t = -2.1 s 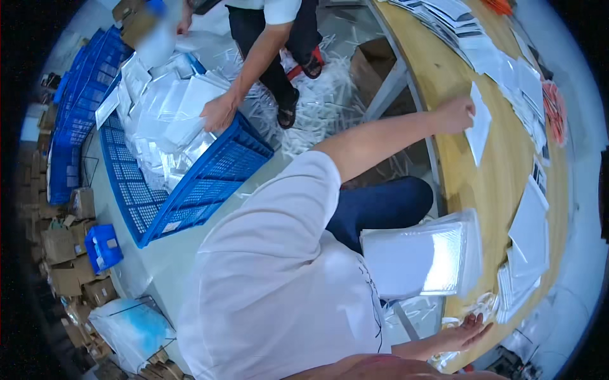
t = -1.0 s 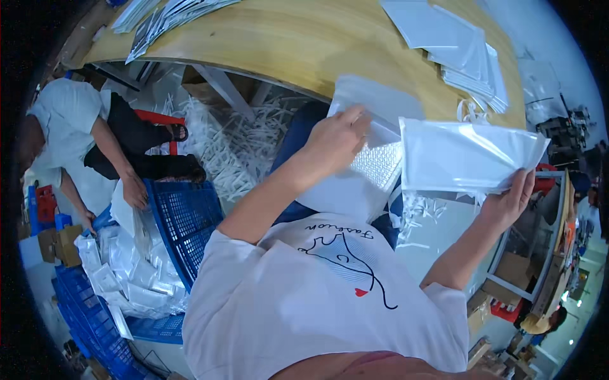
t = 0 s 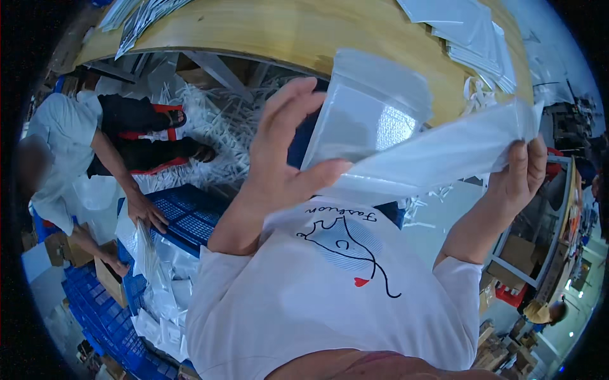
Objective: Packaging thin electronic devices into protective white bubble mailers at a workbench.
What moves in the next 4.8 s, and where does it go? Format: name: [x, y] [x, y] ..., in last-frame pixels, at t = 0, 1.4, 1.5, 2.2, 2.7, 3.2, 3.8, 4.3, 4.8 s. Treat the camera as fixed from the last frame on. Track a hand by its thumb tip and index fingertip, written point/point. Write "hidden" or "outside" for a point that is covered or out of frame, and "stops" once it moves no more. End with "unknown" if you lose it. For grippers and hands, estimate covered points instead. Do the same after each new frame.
white bubble mailer: [357, 190] [345, 142] [348, 137] [334, 133] [350, 134] [342, 146] [350, 138] [137, 234] hidden
white adhesive liner strip: hidden [342, 84] [389, 76] [455, 84] [488, 92] hidden hidden hidden hidden
left hand: [330, 129]/[331, 107] [335, 118]/[334, 104] [327, 103]/[326, 93] [321, 105]/[322, 94] [318, 105]/[317, 97] [290, 115]/[300, 101] [306, 102]/[316, 87] [89, 239]/[82, 216] [281, 148]/[264, 127]
right hand: [518, 149]/[525, 126] [368, 86]/[361, 78] [430, 67]/[426, 63] [339, 104]/[338, 81] [473, 90]/[474, 81] [402, 121]/[398, 100] [411, 100]/[404, 93] [455, 74]/[443, 72] [459, 97]/[449, 93]

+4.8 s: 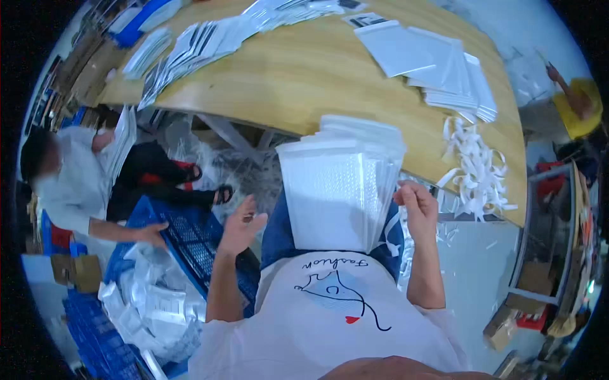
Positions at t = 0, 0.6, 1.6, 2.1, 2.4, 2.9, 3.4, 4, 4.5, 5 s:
left hand: [262, 220]/[251, 200] [300, 206]/[298, 189] [301, 200]/[302, 185] [293, 202]/[293, 189] [261, 157]/[255, 143] [282, 34]/[276, 18] [281, 21]/[282, 14] [279, 29]/[280, 24] [294, 17]/[296, 7] [294, 22]/[292, 14]
right hand: [406, 190]/[399, 185] [415, 198]/[393, 179] [320, 318]/[311, 291] [382, 93]/[379, 87] [373, 119]/[377, 101] [371, 126]/[372, 112] stops

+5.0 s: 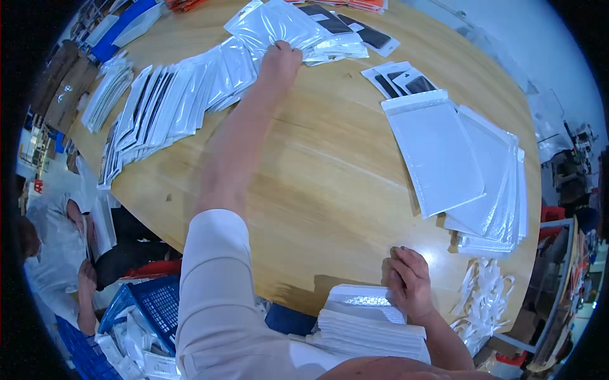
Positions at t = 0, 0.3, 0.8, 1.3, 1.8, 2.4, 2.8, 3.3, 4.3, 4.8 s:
stack of white plastic-wrapped devices: [266, 38] [269, 37] [297, 127] [333, 209] stops
flat white plastic-wrapped device: hidden hidden hidden [399, 210] [403, 216] [433, 358] outside hidden hidden hidden
white bubble mailer: [323, 346] [323, 346] [323, 346] [323, 346] [329, 340] [344, 365] outside [332, 371] [350, 366] [348, 368]
white adhesive liner strip: hidden hidden hidden hidden hidden hidden hidden hidden [381, 370] [422, 361]
left hand: [291, 62]/[290, 48] [289, 70]/[288, 64] [303, 181]/[303, 178] outside [319, 344]/[316, 330] [337, 367]/[341, 367] outside [308, 365]/[317, 360] [324, 376]/[328, 372] [323, 376]/[329, 370]
right hand: [393, 274]/[392, 263] [393, 272]/[392, 261] [393, 267]/[392, 255] [438, 222]/[440, 203] [419, 197]/[428, 183] [538, 338]/[553, 316] outside outside [411, 368]/[409, 367] [442, 363]/[436, 367]

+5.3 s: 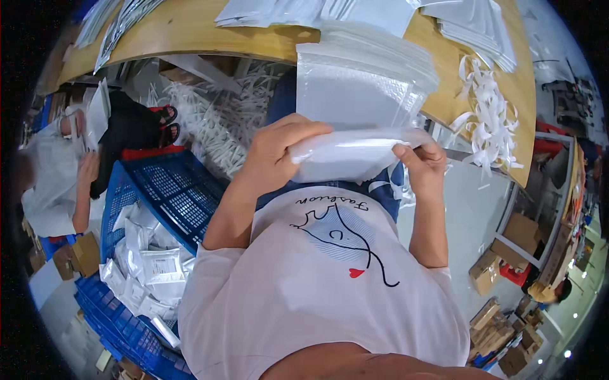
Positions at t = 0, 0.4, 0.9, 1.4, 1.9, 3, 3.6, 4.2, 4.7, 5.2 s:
white bubble mailer: [352, 155] [349, 152] [240, 180] hidden hidden hidden hidden hidden hidden hidden
flat white plastic-wrapped device: hidden hidden [386, 7] [402, 4] [485, 3] [420, 140] hidden hidden hidden hidden
white bubble mailer: [354, 93] [354, 93] [354, 93] [354, 93] [389, 132] [365, 174] [337, 149] [347, 163] [357, 151] [354, 158]
left hand: [312, 146]/[323, 133] [299, 151]/[315, 141] [184, 193]/[182, 184] [187, 183]/[182, 174] [345, 101]/[350, 85] [333, 127]/[333, 115] [315, 124]/[322, 122] [342, 134]/[338, 126] [324, 140]/[325, 128] [302, 159]/[318, 148]
right hand: [403, 155]/[411, 122] [419, 134]/[421, 123] [421, 49]/[417, 41] [423, 11]/[431, 10] [518, 23]/[513, 18] [472, 142]/[474, 115] [341, 156]/[344, 135] [366, 120]/[361, 109] [410, 140]/[418, 102] [414, 126]/[415, 116]

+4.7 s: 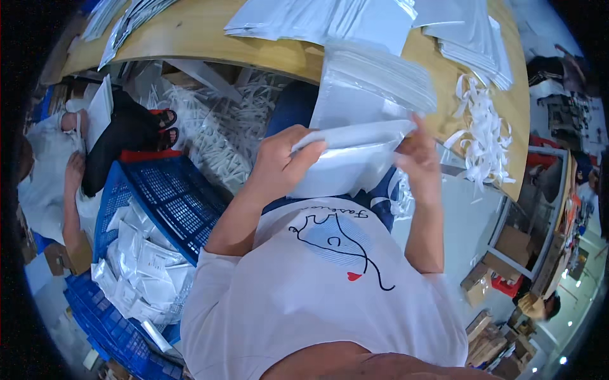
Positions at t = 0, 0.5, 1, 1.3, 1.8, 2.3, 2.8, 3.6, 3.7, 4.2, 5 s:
white bubble mailer: [347, 160] [342, 166] [339, 164] [182, 186] hidden hidden hidden hidden hidden hidden hidden
flat white plastic-wrapped device: [385, 24] [385, 24] [385, 24] [385, 24] [381, 19] [383, 20] [486, 38] [468, 89] [463, 91] [446, 116] [431, 114]
white bubble mailer: [362, 103] [362, 103] [362, 103] [362, 103] [362, 103] [370, 133] [362, 144] [374, 162] [372, 165] [380, 180] [374, 181]
left hand: [318, 150]/[320, 139] [296, 167]/[312, 157] [288, 151]/[294, 135] [120, 209]/[114, 195] [197, 181]/[191, 164] [367, 114]/[373, 102] [364, 104]/[368, 95] [369, 138]/[367, 139] [369, 143]/[367, 144] [370, 159]/[373, 153] [359, 161]/[366, 153]
right hand: [399, 153]/[409, 117] [405, 140]/[406, 131] [403, 137]/[392, 132] [435, 40]/[432, 31] [392, 22]/[404, 10] [409, 33]/[411, 33] [537, 62]/[529, 55] [528, 114]/[523, 109] [524, 113]/[518, 110] [510, 118]/[505, 118] [485, 110]/[481, 106]

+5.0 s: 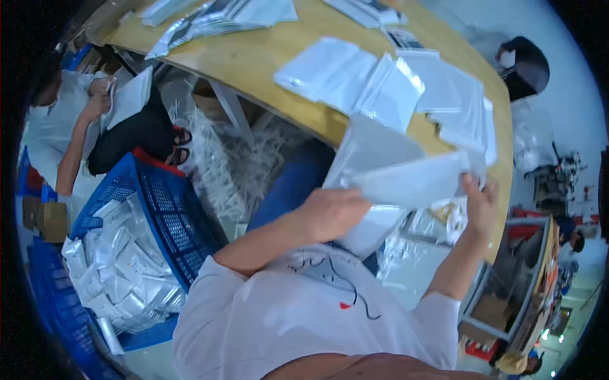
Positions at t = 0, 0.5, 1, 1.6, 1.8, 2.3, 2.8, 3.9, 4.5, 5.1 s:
flat white plastic-wrapped device: [417, 180] [416, 175] [401, 185] hidden hidden hidden hidden hidden hidden hidden
white bubble mailer: [366, 226] [368, 222] [367, 224] [343, 221] [344, 218] [347, 210] [347, 206] [344, 215] [356, 205] [355, 212]
white adhesive liner strip: hidden hidden hidden hidden hidden hidden hidden [351, 185] [479, 198] hidden
left hand: [355, 212]/[361, 207] [351, 209]/[357, 203] [351, 196]/[357, 184] [335, 189]/[337, 200] [331, 185]/[333, 198] [329, 185]/[330, 197] [330, 189]/[331, 200] [341, 193]/[345, 189] [332, 193]/[338, 186] [317, 204]/[333, 198]
right hand: [461, 178]/[458, 175] [464, 170]/[462, 167] [432, 176]/[430, 165] [372, 217]/[372, 204] [362, 214]/[364, 204] [345, 221]/[354, 204] [340, 220]/[342, 201] [359, 199]/[359, 189] [455, 202]/[456, 194] [394, 206]/[391, 197]

